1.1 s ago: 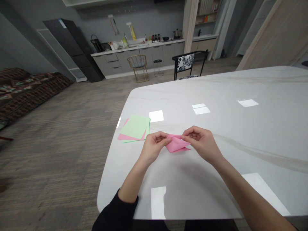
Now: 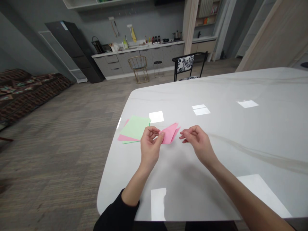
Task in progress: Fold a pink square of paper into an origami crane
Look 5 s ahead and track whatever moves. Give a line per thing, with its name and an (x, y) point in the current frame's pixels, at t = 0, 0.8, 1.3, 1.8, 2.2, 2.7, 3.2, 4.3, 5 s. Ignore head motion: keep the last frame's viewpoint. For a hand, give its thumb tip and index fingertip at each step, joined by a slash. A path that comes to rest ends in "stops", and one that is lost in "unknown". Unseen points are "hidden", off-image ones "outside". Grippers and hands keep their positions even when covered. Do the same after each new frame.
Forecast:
folded pink origami paper: (169, 134) (173, 145) (175, 147) (180, 138) (179, 141) (180, 134) (179, 138) (175, 141) (174, 144)
left hand: (165, 133)/(159, 132) (173, 139)/(171, 133) (173, 139)/(175, 134) (173, 139)/(170, 138) (173, 139)/(170, 139) (177, 143)/(174, 140) (178, 146)/(175, 133) (170, 143)/(173, 133) (175, 141)/(172, 141)
right hand: (185, 132)/(189, 135) (176, 144)/(175, 147) (178, 141)/(175, 140) (179, 138)/(181, 134) (182, 133)/(181, 137) (174, 141)/(176, 142) (182, 133)/(183, 141) (182, 139)/(178, 134) (176, 139)/(177, 142)

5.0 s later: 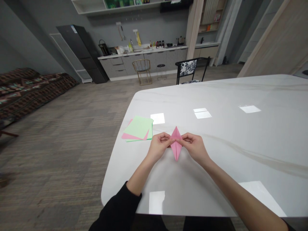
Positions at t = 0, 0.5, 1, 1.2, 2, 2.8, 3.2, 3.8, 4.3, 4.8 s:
folded pink origami paper: (176, 142) (177, 142) (175, 145) (172, 138) (174, 138) (174, 135) (176, 138) (175, 136) (177, 139) (178, 141)
left hand: (177, 140)/(174, 140) (176, 140)/(169, 139) (174, 136)/(179, 142) (173, 136)/(175, 135) (173, 137)/(175, 134) (174, 137)/(170, 134) (176, 139)/(174, 138) (172, 137)/(168, 135) (175, 138)/(176, 142) (177, 139)/(180, 143)

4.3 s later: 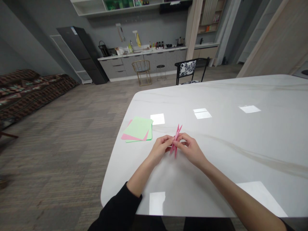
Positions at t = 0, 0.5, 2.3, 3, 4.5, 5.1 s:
left hand: (175, 138)/(175, 143) (176, 140)/(179, 144) (173, 138)/(171, 142) (176, 141)/(171, 141) (173, 138)/(170, 136) (172, 138)/(168, 134)
right hand: (175, 141)/(177, 145) (179, 138)/(181, 137) (173, 145)/(176, 146) (175, 145)/(170, 150) (179, 138)/(177, 138) (176, 143)/(182, 124)

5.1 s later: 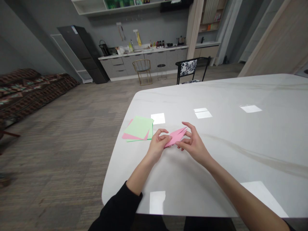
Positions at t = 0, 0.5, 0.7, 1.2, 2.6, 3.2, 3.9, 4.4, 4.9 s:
left hand: (173, 137)/(168, 133) (172, 140)/(174, 140) (170, 137)/(172, 134) (172, 138)/(173, 134) (175, 140)/(173, 136) (170, 136)/(175, 136) (173, 136)/(176, 137) (175, 139)/(170, 130) (174, 137)/(170, 134)
right hand: (177, 142)/(182, 124) (178, 144)/(176, 137) (178, 142)/(177, 135) (178, 141)/(180, 136) (183, 135)/(185, 131) (182, 136)/(187, 129) (179, 139)/(180, 134) (179, 139)/(181, 132) (181, 137)/(180, 137)

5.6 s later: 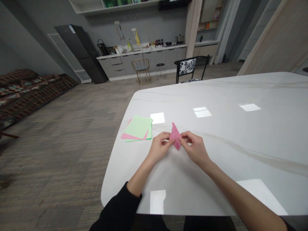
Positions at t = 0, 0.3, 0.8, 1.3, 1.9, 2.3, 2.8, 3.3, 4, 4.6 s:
folded pink origami paper: (176, 137) (176, 138) (171, 141) (174, 143) (175, 143) (175, 146) (176, 150) (178, 152) (177, 154) (172, 146)
left hand: (176, 140)/(177, 140) (171, 139)/(176, 138) (173, 137)/(171, 142) (175, 139)/(174, 140) (175, 141)/(172, 138) (176, 140)/(174, 140) (178, 141)/(172, 137) (182, 146)/(181, 144) (182, 148)/(180, 147) (171, 135)/(175, 138)
right hand: (179, 138)/(178, 140) (182, 141)/(176, 140) (178, 142)/(172, 143) (173, 144)/(175, 148) (178, 143)/(177, 143) (178, 143)/(177, 148) (176, 140)/(177, 142) (181, 136)/(184, 141) (180, 136)/(181, 142) (178, 142)/(175, 142)

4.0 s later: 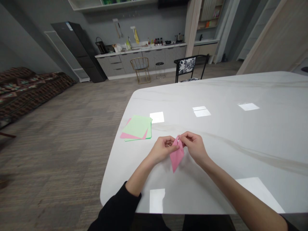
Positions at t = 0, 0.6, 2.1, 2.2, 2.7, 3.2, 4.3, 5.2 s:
folded pink origami paper: (177, 153) (172, 145) (174, 142) (174, 142) (174, 141) (176, 139) (177, 144) (174, 141)
left hand: (182, 147)/(179, 146) (170, 134)/(174, 137) (176, 138)/(168, 142) (175, 137)/(167, 140) (173, 136)/(167, 134) (171, 134)/(174, 133) (175, 139)/(174, 140) (174, 137)/(172, 134)
right hand: (179, 135)/(181, 141) (177, 141)/(174, 141) (177, 137)/(181, 142) (177, 137)/(182, 140) (176, 137)/(177, 139) (184, 136)/(179, 136) (181, 139)/(178, 140) (179, 136)/(182, 137)

